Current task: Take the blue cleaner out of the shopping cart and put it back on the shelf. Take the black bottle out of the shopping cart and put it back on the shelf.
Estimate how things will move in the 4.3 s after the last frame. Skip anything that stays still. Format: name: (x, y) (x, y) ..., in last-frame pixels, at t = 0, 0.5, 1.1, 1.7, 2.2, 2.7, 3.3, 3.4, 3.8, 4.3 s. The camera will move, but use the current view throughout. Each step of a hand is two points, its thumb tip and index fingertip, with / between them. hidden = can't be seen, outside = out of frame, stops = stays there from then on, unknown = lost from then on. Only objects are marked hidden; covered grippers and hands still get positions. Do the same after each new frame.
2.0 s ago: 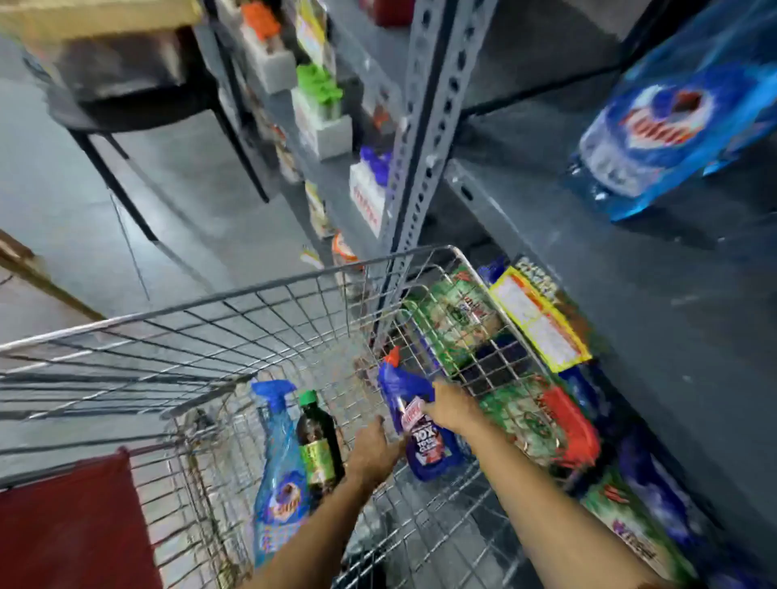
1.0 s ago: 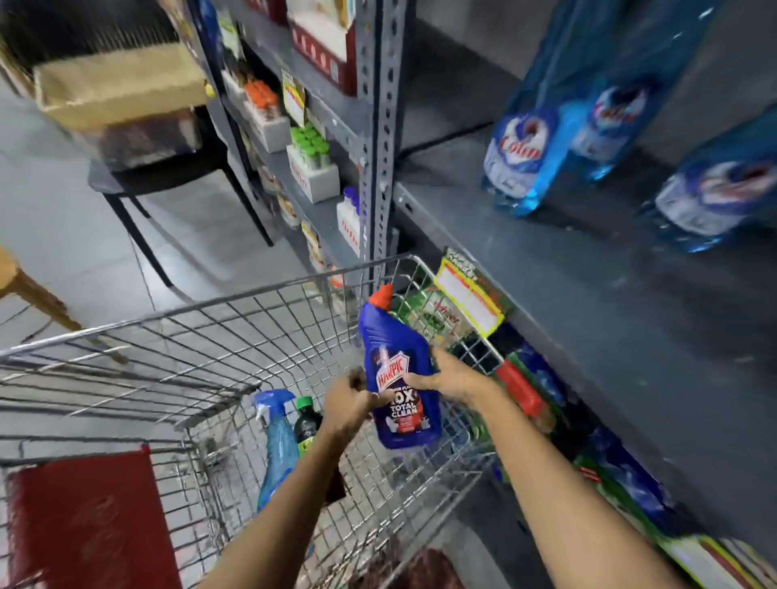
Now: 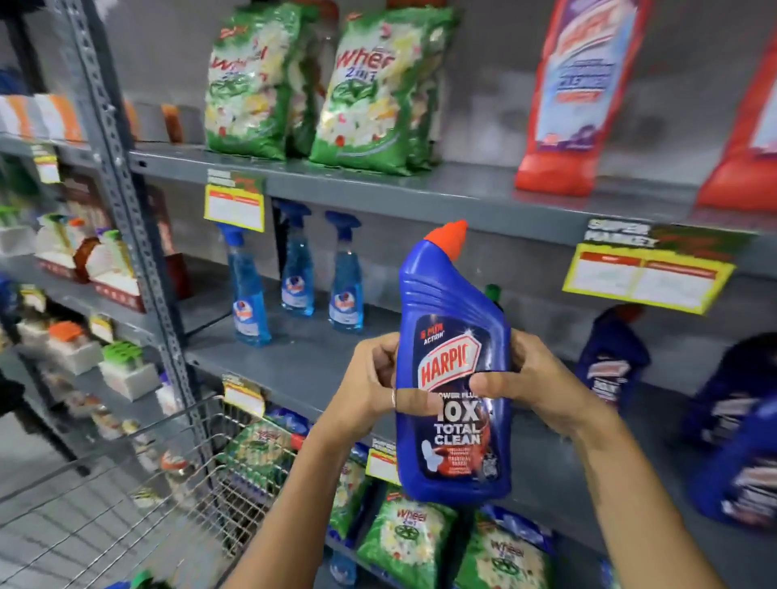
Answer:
blue Harpic cleaner bottle: (452, 376) (569, 416) (626, 414) stops
black Sunny bottle with green cap: outside outside outside outside outside outside outside outside (178, 491) (212, 411)
left hand: (442, 419)/(445, 369) (555, 448)/(566, 416) (604, 435)/(588, 409) (459, 407)/(454, 402) (205, 506)/(204, 500) outside outside outside (156, 518)/(196, 508) (222, 414)/(285, 407)
right hand: (473, 393)/(453, 351) (582, 438)/(582, 398) (625, 437)/(645, 405) (548, 435)/(550, 427) (285, 457)/(276, 457) (186, 537)/(181, 540) outside (152, 578)/outside (158, 452)/(160, 474) (190, 334)/(178, 352)

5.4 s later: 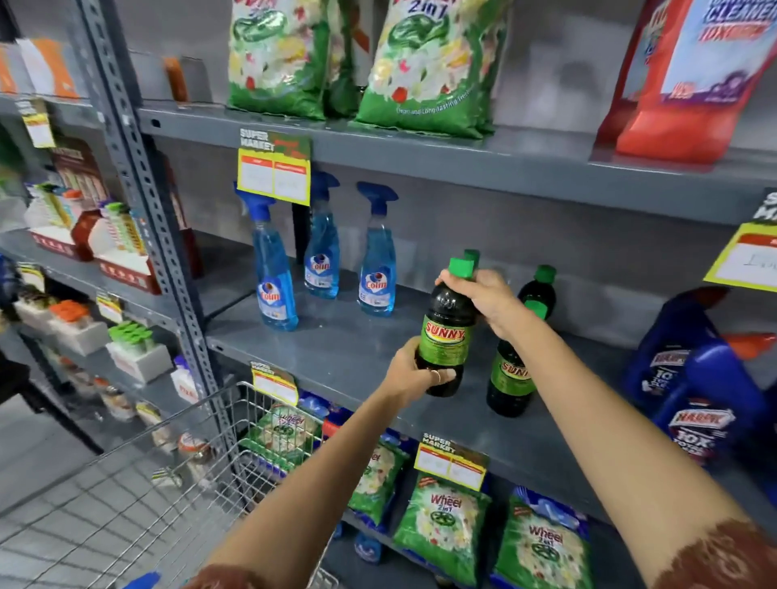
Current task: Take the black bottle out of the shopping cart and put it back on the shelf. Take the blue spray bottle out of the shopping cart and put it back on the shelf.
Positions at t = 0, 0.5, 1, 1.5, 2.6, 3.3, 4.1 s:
blue Colin spray bottle: outside outside outside outside outside (177, 458) (319, 307)
left hand: (447, 376)/(436, 348) (451, 372)/(434, 345) (368, 375)/(365, 363) (178, 531)/(169, 524) outside (207, 497)/(179, 470) (331, 373)/(325, 326)
right hand: (437, 276)/(434, 282) (438, 296)/(445, 293) (421, 301)/(431, 290) (239, 421)/(237, 417) outside (181, 463)/(190, 431) (314, 301)/(331, 273)

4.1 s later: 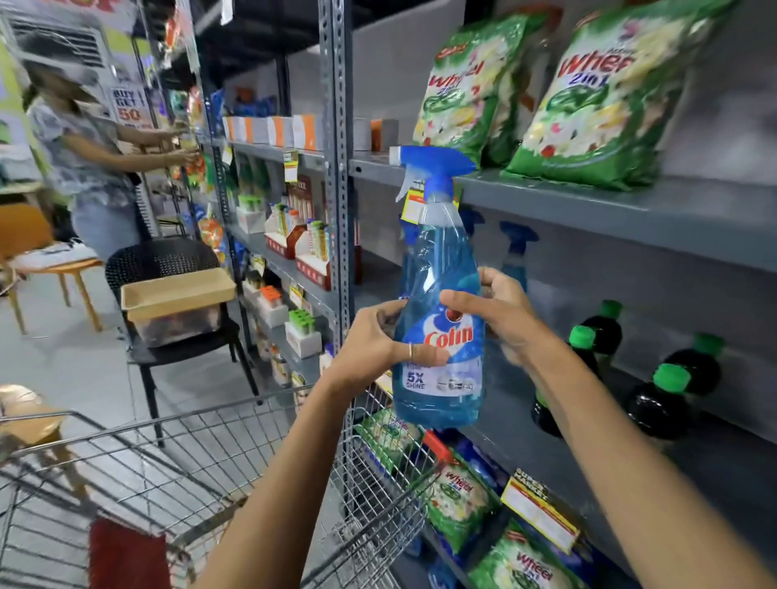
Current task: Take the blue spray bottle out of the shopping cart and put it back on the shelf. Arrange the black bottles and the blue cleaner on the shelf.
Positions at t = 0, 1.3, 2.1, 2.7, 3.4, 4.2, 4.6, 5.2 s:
blue Colin spray bottle: (439, 310) (462, 308) (463, 319) (457, 322) stops
black Sunny bottle with green cap: (657, 410) (657, 410) (657, 410) (657, 410) (644, 431) stops
left hand: (438, 365)/(441, 327) (449, 347)/(450, 318) (424, 335)/(407, 316) (427, 338)/(417, 337) (555, 430)/(540, 393) (555, 429)/(543, 401) (565, 420)/(550, 383) outside
right hand: (436, 304)/(455, 289) (452, 329)/(482, 318) (443, 366)/(459, 363) (458, 376)/(480, 351) (605, 454)/(645, 469) (599, 458)/(651, 465) (674, 498)/(733, 490) outside

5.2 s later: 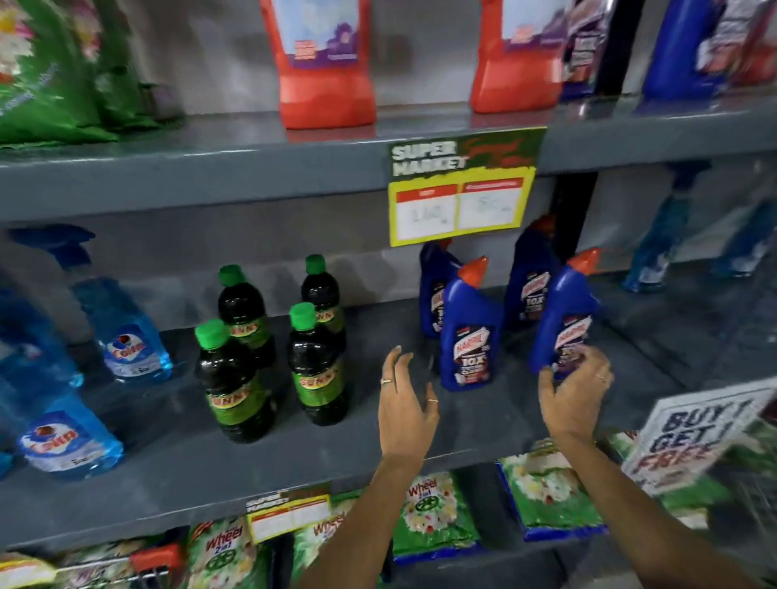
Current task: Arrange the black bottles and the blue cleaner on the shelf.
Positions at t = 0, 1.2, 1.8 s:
left hand: (433, 383)/(413, 352) (510, 371)/(431, 354) (516, 385)/(435, 361)
right hand: (549, 370)/(577, 352) (531, 372)/(591, 330) (530, 374)/(595, 331)

